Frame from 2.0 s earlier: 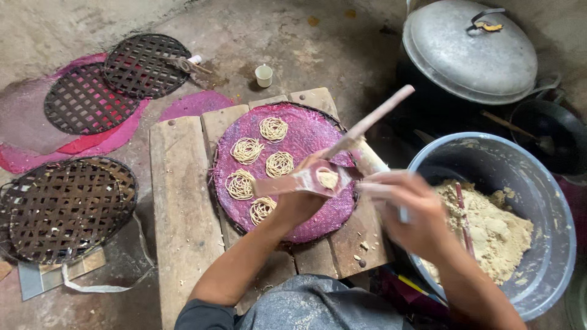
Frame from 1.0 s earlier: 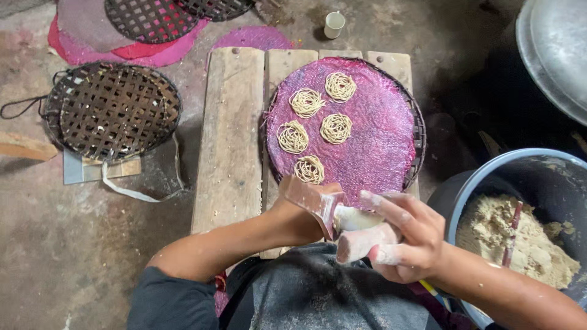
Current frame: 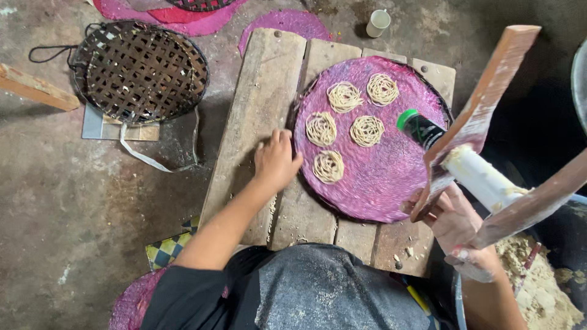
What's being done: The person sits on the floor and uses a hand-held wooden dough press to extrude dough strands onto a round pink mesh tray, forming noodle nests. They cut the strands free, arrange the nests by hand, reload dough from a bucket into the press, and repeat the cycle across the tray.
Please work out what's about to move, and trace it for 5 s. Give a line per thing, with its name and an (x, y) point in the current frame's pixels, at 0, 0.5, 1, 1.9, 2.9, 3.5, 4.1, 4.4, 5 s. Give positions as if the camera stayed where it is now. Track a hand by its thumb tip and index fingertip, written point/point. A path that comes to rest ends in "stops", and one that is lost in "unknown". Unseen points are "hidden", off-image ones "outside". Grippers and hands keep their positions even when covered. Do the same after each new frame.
wooden dough press: (470, 172) (372, 181) (367, 167) (349, 141) (361, 140) (391, 201) (388, 192) (394, 195) (396, 186)
pink mesh sheet with noodle nests: (371, 138) (359, 147) stops
round woven bamboo tray: (373, 139) (360, 150) stops
left hand: (298, 157)/(286, 136) (310, 104)/(356, 90) (295, 126)/(322, 81) (276, 65)/(288, 69) (309, 131)/(310, 115) (317, 112)/(350, 123) (313, 105)/(333, 125) (322, 115)/(341, 133) (334, 176)/(343, 151)
right hand: (452, 254)/(432, 178) (436, 225)/(370, 223) (431, 179)/(390, 200) (385, 165)/(388, 178) (385, 167)/(375, 168) (431, 216)/(399, 219) (412, 214)/(401, 231) (419, 216)/(412, 231) (420, 211)/(406, 198)

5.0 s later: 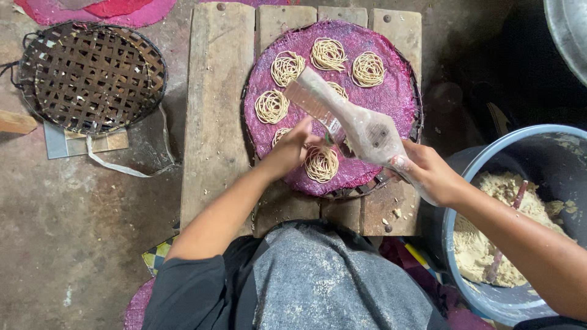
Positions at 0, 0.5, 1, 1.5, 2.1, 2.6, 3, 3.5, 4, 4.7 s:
wooden dough press: (369, 138) (384, 133) (387, 106) (389, 97) (398, 92) (413, 91) (409, 83) (416, 73) (423, 66) (422, 124)
left hand: (308, 140)/(313, 113) (291, 41)/(330, 57) (297, 33)/(324, 57) (302, 28)/(331, 47) (341, 94)/(334, 85) outside/(362, 24) (331, 13)/(350, 36) (339, 6)/(359, 26) (366, 51)/(376, 70) (356, 45)/(377, 76)
right hand: (395, 158)/(382, 148) (420, 141)/(400, 173) (410, 120)/(410, 144) (417, 110)/(415, 137) (423, 109)/(407, 111) (440, 105)/(425, 139) (432, 91)/(423, 114) (441, 84)/(435, 103) (449, 81)/(436, 98) (446, 143)/(433, 154)

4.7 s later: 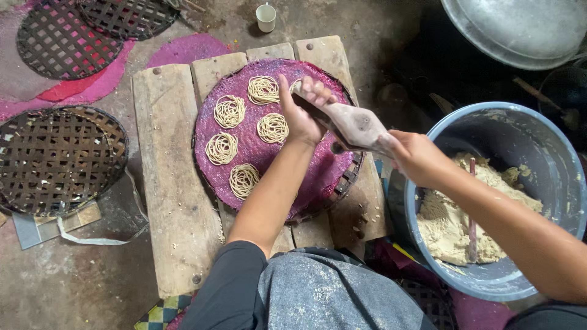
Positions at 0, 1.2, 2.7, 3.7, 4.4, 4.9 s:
wooden dough press: (356, 126) (377, 119) (450, 159) (455, 152) (457, 143) (379, 150)
left hand: (275, 73)/(302, 95) (321, 99)/(339, 114) (347, 150)/(350, 149) (340, 132)/(349, 128) (239, 134)/(238, 121) (210, 179)/(202, 161)
right hand: (381, 138)/(379, 150) (400, 128)/(399, 144) (463, 192)/(427, 198) (466, 188)/(429, 194) (472, 180)/(432, 179) (388, 192)/(379, 180)

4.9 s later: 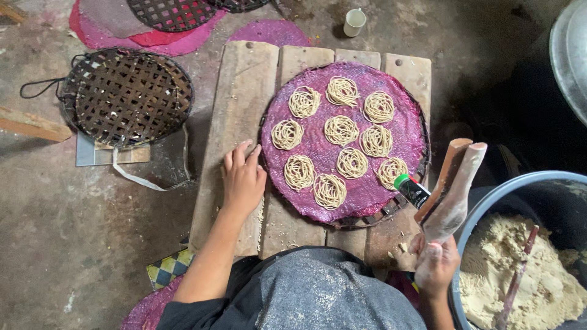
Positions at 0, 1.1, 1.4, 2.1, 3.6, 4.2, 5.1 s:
wooden dough press: (442, 200) (464, 142) (441, 187) (359, 238) stops
pink mesh sheet with noodle nests: (342, 142) (335, 141) (333, 138) (329, 144) (345, 122) (341, 100) (329, 85)
round woven bamboo tray: (345, 147) (338, 147) (333, 144) (330, 153) (315, 129) stops
left hand: (259, 170)/(257, 150) (258, 160)/(249, 138) (253, 135)/(245, 114) (252, 159)/(239, 133) (250, 111)/(250, 111) (248, 101)/(247, 94) (251, 78)/(249, 70)
right hand: (438, 246)/(427, 228) (426, 174)/(435, 174) (414, 219)/(428, 211) (405, 236)/(418, 215) (415, 85)/(419, 83) (398, 59)/(402, 57) unknown

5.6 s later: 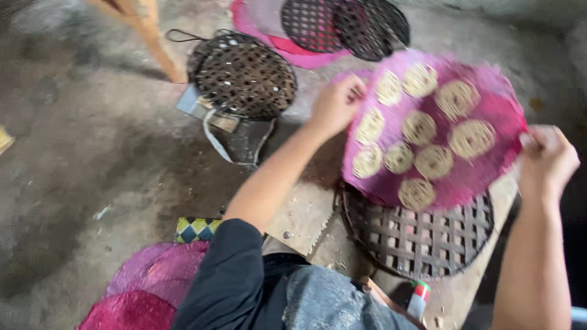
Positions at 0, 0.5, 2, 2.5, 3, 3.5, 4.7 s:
wooden dough press: (404, 310) (404, 310) (404, 310) (404, 310) (404, 310) (404, 310) outside
pink mesh sheet with noodle nests: (429, 130) (281, 99) (194, 177) stops
pink mesh sheet with folded edge: (170, 280) (170, 280) (170, 280) (203, 273) (306, 146) (424, 222) (419, 221)
smooth round pink mesh sheet: (163, 293) (163, 293) (163, 293) (198, 286) (269, 148) (396, 179) (255, 86)
left hand: (361, 99)/(363, 92) (191, 75)/(189, 68) (193, 246)/(145, 260) (158, 235)/(151, 240) (329, 185)/(351, 181) (409, 204)/(429, 191) (212, 85)/(197, 56)
right hand: (526, 142)/(525, 137) (367, 84)/(368, 77) (371, 144)/(365, 130) (433, 177)/(429, 172) (397, 220)/(396, 181) (468, 248)/(465, 241) outside

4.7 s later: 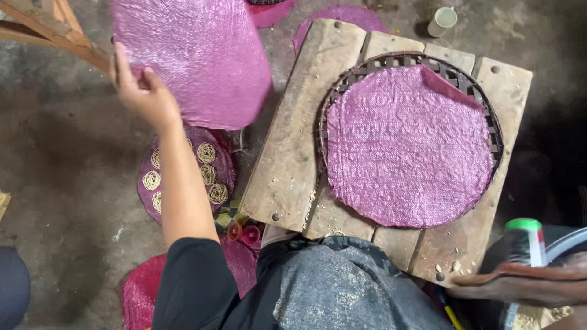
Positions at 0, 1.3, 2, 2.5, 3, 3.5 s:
wooden dough press: (525, 277) (413, 230) (411, 165) (483, 171) (454, 147) (429, 162)
smooth round pink mesh sheet: (193, 55) (263, 94) stops
left hand: (149, 69)/(116, 41) (410, 240)/(412, 222) (352, 168)/(366, 166) (412, 198)/(414, 192) (409, 181)/(411, 168) (384, 191)/(390, 180)
right hand: outside/(581, 258) (432, 262)/(444, 204) (538, 246)/(547, 236) (544, 224)/outside (541, 181)/(556, 177) (483, 167)/(493, 131)

